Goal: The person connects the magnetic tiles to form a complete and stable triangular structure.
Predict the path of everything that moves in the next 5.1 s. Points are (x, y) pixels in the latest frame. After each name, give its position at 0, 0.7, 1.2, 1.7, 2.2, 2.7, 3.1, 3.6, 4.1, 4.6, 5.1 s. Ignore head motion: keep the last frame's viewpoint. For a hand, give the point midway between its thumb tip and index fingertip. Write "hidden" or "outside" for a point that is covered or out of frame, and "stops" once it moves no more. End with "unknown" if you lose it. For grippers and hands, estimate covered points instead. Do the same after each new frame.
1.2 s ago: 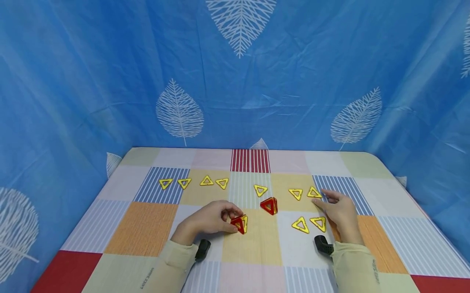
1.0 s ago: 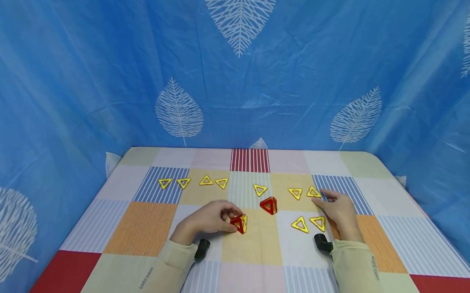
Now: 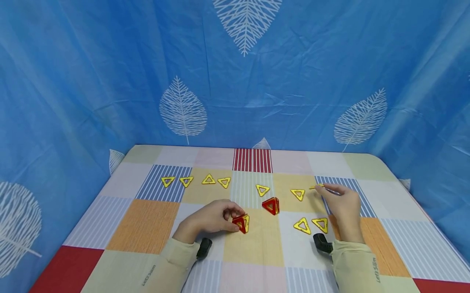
red and yellow magnetic tile pyramid: (242, 223) (241, 223) (242, 223) (241, 223) (242, 223) (242, 222) (242, 222) (243, 221) (242, 220) (243, 219) (247, 213)
yellow triangular magnetic tile: (317, 187) (292, 192) (262, 210) (252, 222) (249, 222) (246, 222) hidden hidden hidden hidden hidden
right hand: (323, 187) (296, 190) (264, 209) (253, 224) (250, 224) (248, 224) (247, 224) (245, 223) (241, 222) (244, 221) (249, 215)

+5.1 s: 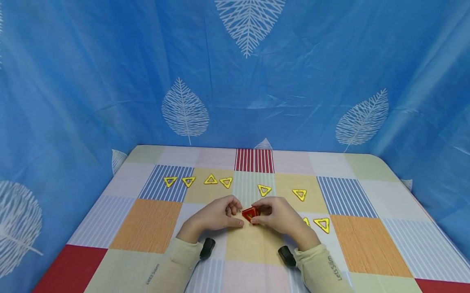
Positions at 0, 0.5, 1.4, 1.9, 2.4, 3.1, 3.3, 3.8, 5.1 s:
yellow triangular magnetic tile: (226, 182) (226, 182) (226, 182) (227, 182) (231, 187) (243, 227) (243, 230) stops
left hand: (244, 218) (244, 218) (228, 184) (227, 185) (231, 189) (243, 228) (243, 230) stops
right hand: (252, 216) (253, 213) (253, 214) (253, 213) (253, 213) (254, 211) (254, 210) (254, 210) (298, 190)

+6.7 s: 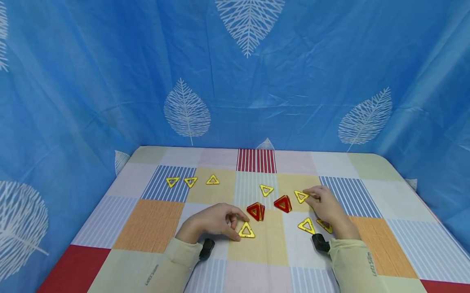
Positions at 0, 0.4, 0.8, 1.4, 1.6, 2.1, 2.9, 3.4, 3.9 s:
yellow triangular magnetic tile: (301, 196) (301, 193) (301, 189) (283, 199) (273, 208) (259, 222) (252, 225) (252, 224) (251, 221)
right hand: (307, 196) (307, 195) (308, 186) (286, 197) (276, 206) (261, 221) (254, 227) (251, 230) (250, 228)

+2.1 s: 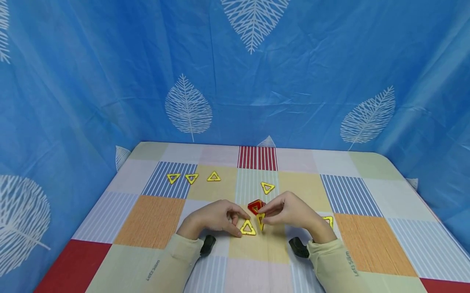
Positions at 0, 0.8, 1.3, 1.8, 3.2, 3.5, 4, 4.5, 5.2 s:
yellow triangular magnetic tile: (261, 221) (255, 223) (254, 222) stops
left hand: (248, 229) (249, 229) (248, 227) (245, 225) (215, 188) (184, 173) (170, 175) (172, 178) (180, 173)
right hand: (263, 219) (256, 225) (253, 228) stops

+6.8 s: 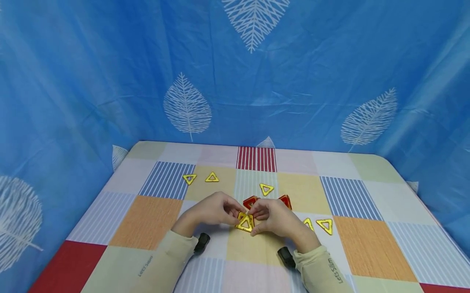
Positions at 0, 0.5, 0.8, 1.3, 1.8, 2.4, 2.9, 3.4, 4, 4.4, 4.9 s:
yellow triangular magnetic tile: (242, 217) (245, 219) (245, 218) (245, 218) (244, 218) (242, 221) (242, 226) stops
left hand: (244, 220) (246, 221) (245, 221) (247, 220) (246, 221) (246, 224) (248, 225) stops
right hand: (251, 225) (251, 226) (252, 225) (251, 225) (250, 225) (253, 226) (258, 223) (293, 217) (326, 221) (328, 227) (321, 222)

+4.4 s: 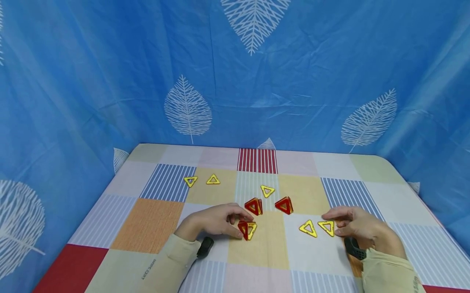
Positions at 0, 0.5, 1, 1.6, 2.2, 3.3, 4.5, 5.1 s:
yellow triangular magnetic tile: (250, 232) (249, 232) (249, 232) (250, 233) (249, 233) (249, 231) (252, 219) (252, 219)
yellow triangular magnetic tile: (244, 230) (243, 229) (244, 229) (245, 232) (247, 232) (248, 229) (251, 218) (251, 217)
yellow triangular magnetic tile: (328, 227) (320, 222) (315, 205) (272, 231) (254, 232) (253, 230) hidden hidden
left hand: (250, 230) (250, 230) (249, 228) (251, 230) (250, 230) (247, 226) (190, 180) (190, 182)
right hand: (330, 228) (322, 224) (317, 208) (275, 233) (259, 234) (252, 231) (255, 219) (254, 219)

